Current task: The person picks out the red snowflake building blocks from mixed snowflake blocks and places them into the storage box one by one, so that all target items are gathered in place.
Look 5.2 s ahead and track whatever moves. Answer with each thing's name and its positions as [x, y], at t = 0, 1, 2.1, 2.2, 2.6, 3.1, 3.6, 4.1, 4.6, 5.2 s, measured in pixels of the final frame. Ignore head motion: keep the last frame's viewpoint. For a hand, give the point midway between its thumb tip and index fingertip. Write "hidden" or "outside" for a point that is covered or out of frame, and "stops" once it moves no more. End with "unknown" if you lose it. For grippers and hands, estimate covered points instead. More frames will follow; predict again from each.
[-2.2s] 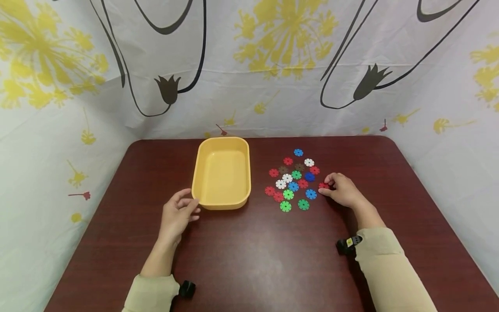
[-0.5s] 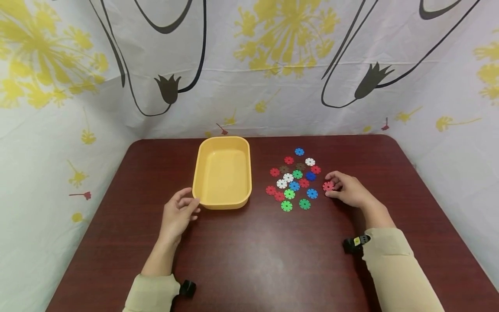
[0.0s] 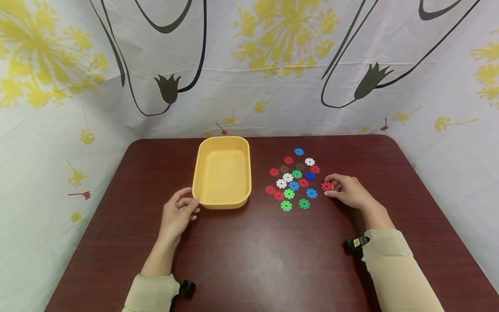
red snowflake block: [327, 186] [317, 172] [281, 159] [278, 158] [270, 157] [258, 153] [245, 150] [237, 152] [231, 149] [225, 148]
right hand: [329, 187] [319, 173] [282, 159] [280, 159] [271, 157] [259, 153] [247, 151] [239, 151] [232, 150] [226, 148]

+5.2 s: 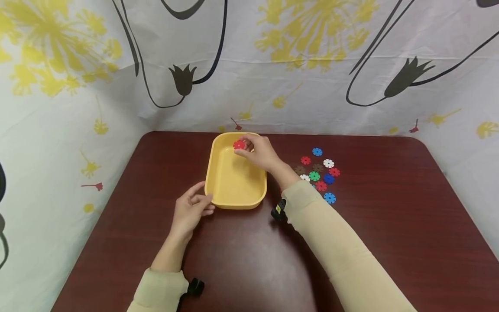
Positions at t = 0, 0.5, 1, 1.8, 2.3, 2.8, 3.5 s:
red snowflake block: [239, 146] [232, 146] [231, 144] [231, 155] stops
right hand: [241, 146] [232, 147] [232, 145] [233, 158] [233, 154] [231, 154] [238, 141]

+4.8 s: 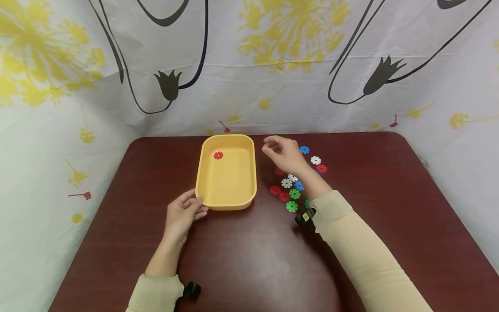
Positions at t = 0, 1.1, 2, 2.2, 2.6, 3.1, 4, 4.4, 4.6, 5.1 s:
dark blue snowflake block: hidden hidden [317, 175] [317, 175] [317, 175] [317, 175] [317, 176] [323, 179] [323, 180] [326, 184]
right hand: [268, 146] [295, 150] [312, 155] [315, 156] [320, 160] [324, 165] stops

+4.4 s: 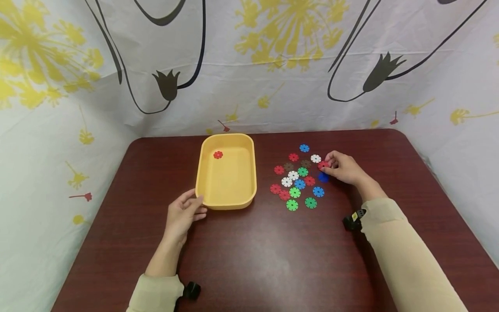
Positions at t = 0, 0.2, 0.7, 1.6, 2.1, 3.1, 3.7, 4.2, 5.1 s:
red snowflake block: [324, 165] [325, 167] [326, 166] [326, 163] [325, 155] [301, 139] [289, 139] [281, 140] [260, 142]
right hand: [329, 165] [327, 164] [327, 165] [329, 164] [328, 156] [303, 139] [291, 139] [283, 140] [261, 143]

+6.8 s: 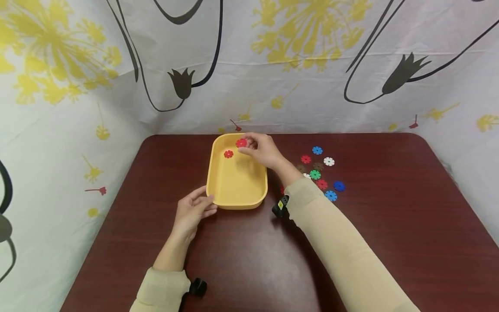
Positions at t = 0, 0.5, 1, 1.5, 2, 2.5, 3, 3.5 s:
red snowflake block: [242, 143] [233, 145] [226, 150] [229, 154] [231, 159] [230, 160] [228, 162] [226, 162]
right hand: [244, 144] [234, 147] [228, 151] [231, 157] [233, 162] [233, 161] [234, 161] [231, 156]

